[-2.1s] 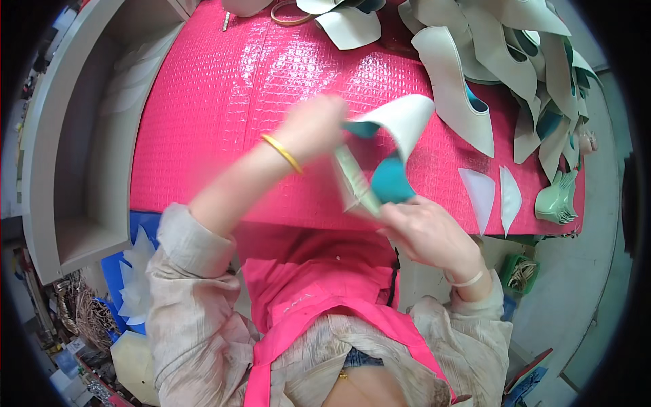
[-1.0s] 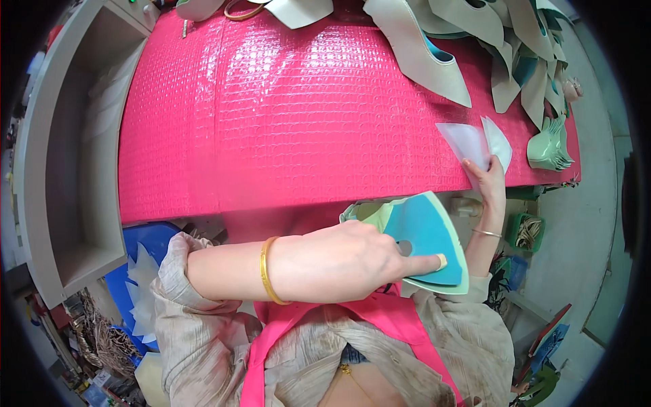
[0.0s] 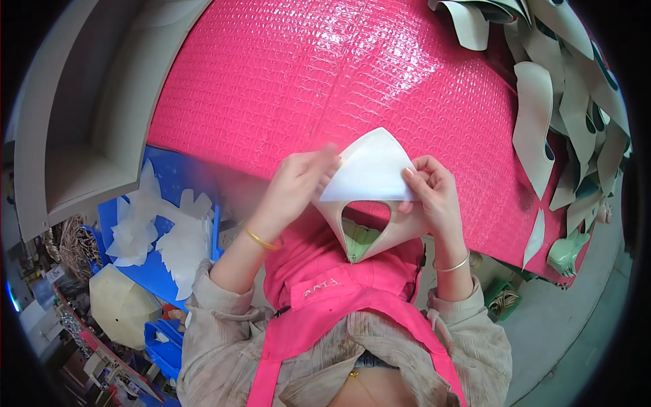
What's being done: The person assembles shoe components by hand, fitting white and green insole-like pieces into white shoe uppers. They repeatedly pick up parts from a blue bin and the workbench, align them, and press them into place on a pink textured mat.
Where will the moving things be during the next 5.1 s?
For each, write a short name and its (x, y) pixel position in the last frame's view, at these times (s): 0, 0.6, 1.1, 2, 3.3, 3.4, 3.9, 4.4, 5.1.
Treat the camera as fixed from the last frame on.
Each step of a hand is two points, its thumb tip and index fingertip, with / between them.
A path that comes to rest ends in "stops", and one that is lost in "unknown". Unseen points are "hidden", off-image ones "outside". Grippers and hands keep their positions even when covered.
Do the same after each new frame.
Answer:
white shoe upper with teal and green lining: (371, 198) (375, 198) (379, 193) (346, 91) stops
translucent triangular toe stiffener: (372, 171) (378, 167) (381, 163) (337, 48) (337, 48) (337, 48) (337, 48) (337, 48) hidden
long white heel stiffener strip: hidden hidden hidden hidden (155, 12) (153, 12) outside (517, 174) (542, 118)
left hand: (338, 162)/(341, 169) (353, 156)/(337, 156) (335, 197)/(363, 177) (187, 12)/outside (180, 9)/(180, 9) (177, 9)/(177, 9) unknown
right hand: (406, 167)/(406, 169) (405, 166)/(409, 172) (389, 211)/(403, 182) (401, 58)/(398, 37) outside outside outside (527, 194)/(517, 125) (556, 152)/(573, 110)

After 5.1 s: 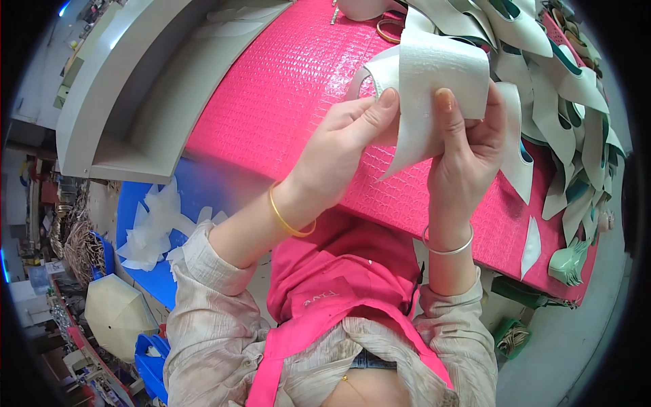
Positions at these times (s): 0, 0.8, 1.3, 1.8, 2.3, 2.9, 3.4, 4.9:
white shoe upper with teal and green lining: (378, 73) (370, 111) (396, 88) (420, 81) (398, 102) (413, 125) (395, 108) (372, 102)
translucent triangular toe stiffener: hidden hidden hidden hidden (388, 65) (407, 75) hidden hidden
long white heel stiffener strip: (437, 81) (411, 88) (425, 71) (456, 112) (411, 134) (412, 172) (390, 122) (389, 115)
left hand: (385, 88)/(422, 112) (395, 26)/(414, 53) outside/(427, 15) (409, 144)/(420, 130) (394, 175)/(395, 168) (404, 179)/(406, 148) (367, 91)/(383, 102) (411, 166)/(407, 156)
right hand: (449, 94)/(463, 70) (410, 125)/(472, 77) (401, 106)/(436, 75) (483, 112)/(494, 110) (420, 98)/(424, 95) (408, 151)/(415, 130) (426, 119)/(413, 106) (427, 94)/(408, 127)

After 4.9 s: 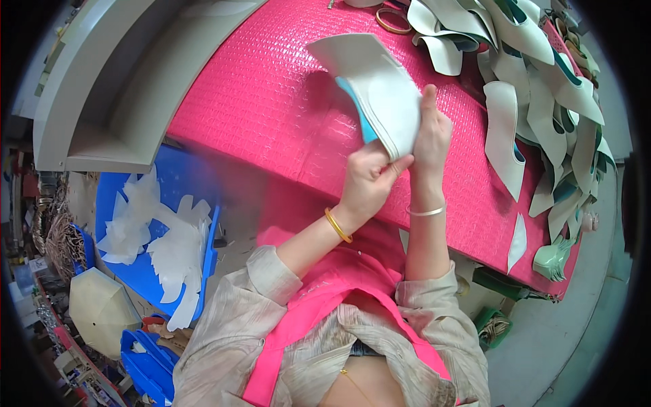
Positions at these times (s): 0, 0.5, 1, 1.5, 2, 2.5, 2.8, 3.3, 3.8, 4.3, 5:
white shoe upper with teal and green lining: (374, 92) (367, 78) (346, 74) (324, 90) (363, 108) (393, 144) (390, 138) (389, 121) (446, 151) (405, 99) (384, 134)
long white heel stiffener strip: (392, 107) (367, 85) (331, 80) hidden hidden hidden hidden hidden hidden hidden hidden
left hand: (412, 160)/(408, 150) (354, 114)/(355, 107) (320, 107)/(297, 79) (282, 61)/(227, 65) (271, 90)/(278, 69) (236, 107)/(250, 109) (367, 129)/(357, 132) (320, 73)/(378, 65) (380, 42)/(436, 70) (382, 129)/(411, 117) (363, 229)/(377, 218)
right hand: (434, 89)/(409, 120) (361, 125)/(359, 103) (327, 103)/(329, 91) (352, 56)/(368, 74) (420, 61)/(411, 70) (443, 91)/(441, 101) (422, 70)/(431, 85) (405, 99)/(404, 106) (494, 56)/(472, 53) (440, 46)/(436, 64) (429, 155)/(453, 144)

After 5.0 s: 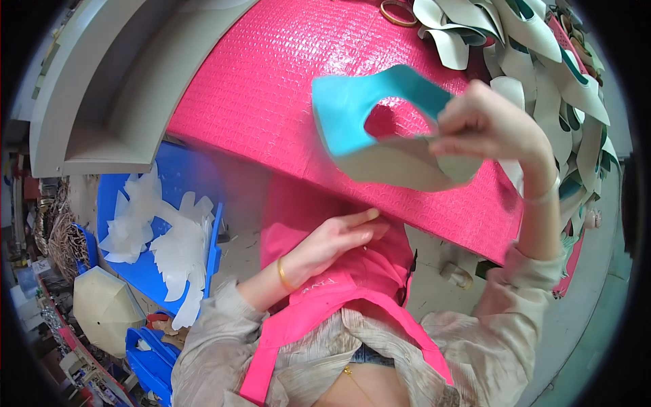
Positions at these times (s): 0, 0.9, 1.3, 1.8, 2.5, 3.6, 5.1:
white shoe upper with teal and green lining: (392, 130) (417, 93) (359, 106) (357, 105) (363, 104) (447, 108) (424, 118)
left hand: (370, 227)/(384, 215) (396, 111)/(397, 105) (375, 152)/(372, 150) (382, 138)/(368, 131) (400, 168)/(408, 151) (426, 161)/(428, 155) (395, 179)/(403, 161)
right hand: (438, 152)/(462, 141) (450, 110)/(438, 96) (416, 145)/(411, 141) (401, 141)/(408, 128) (420, 136)/(416, 128) (461, 140)/(455, 125) (420, 142)/(418, 128)

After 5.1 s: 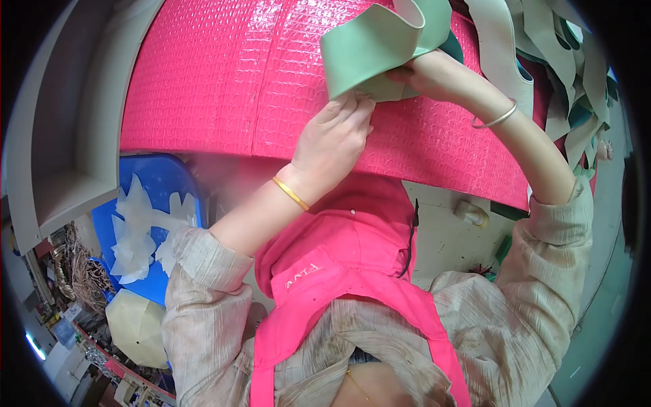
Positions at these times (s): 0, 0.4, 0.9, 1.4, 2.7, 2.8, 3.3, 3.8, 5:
white shoe upper with teal and green lining: (384, 49) (375, 45) (385, 46) (400, 46) (423, 44) (417, 34) (395, 71) (398, 63) (345, 89)
left hand: (365, 129)/(369, 105) (382, 123)/(387, 99) (399, 126)/(403, 95) (413, 120)/(415, 93) (365, 112)/(364, 94) (361, 98)/(359, 86) (382, 148)/(398, 122) (392, 145)/(395, 115) (337, 26)/(306, 25)
right hand: (389, 78)/(383, 62) (401, 81)/(381, 62) (410, 78)/(397, 65) (423, 70)/(418, 58) (405, 114)/(394, 73) (391, 105)/(384, 64) (443, 139)/(439, 126) (439, 139)/(440, 137) (381, 103)/(382, 89)

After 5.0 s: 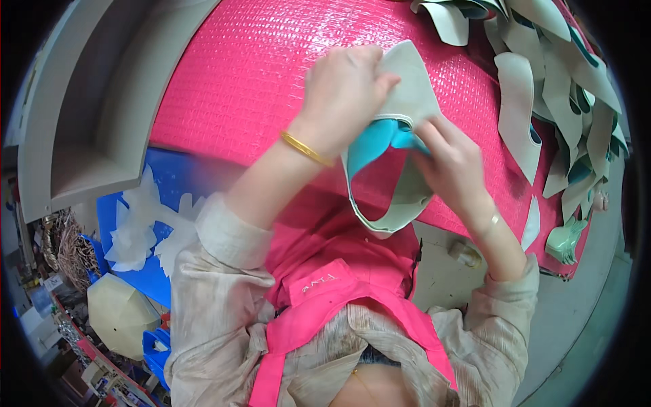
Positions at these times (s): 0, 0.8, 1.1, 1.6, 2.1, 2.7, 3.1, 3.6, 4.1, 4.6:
white shoe upper with teal and green lining: (392, 137) (387, 178) (384, 149) (384, 155) (380, 174) (388, 170) (390, 169) (393, 163) (392, 154) (383, 150)
translucent triangular toe stiffener: (407, 81) (398, 130) (401, 90) hidden hidden hidden hidden hidden (383, 85) (361, 84)
left hand: (397, 80)/(369, 70) (326, 170)/(335, 162) (357, 114)/(355, 97) (364, 238)/(339, 233) (364, 199)/(363, 172) (365, 175)/(366, 149) (368, 165)/(370, 139) (366, 162)/(369, 136) (369, 105)/(363, 103) (365, 178)/(361, 154)
right hand: (418, 154)/(423, 144) (431, 164)/(424, 154) (417, 130)/(410, 121) (414, 86)/(408, 86) (374, 139)/(369, 109) (366, 127)/(363, 110) (382, 118)/(381, 102) (404, 106)/(388, 90) (402, 107)/(394, 83) (379, 133)/(357, 108)

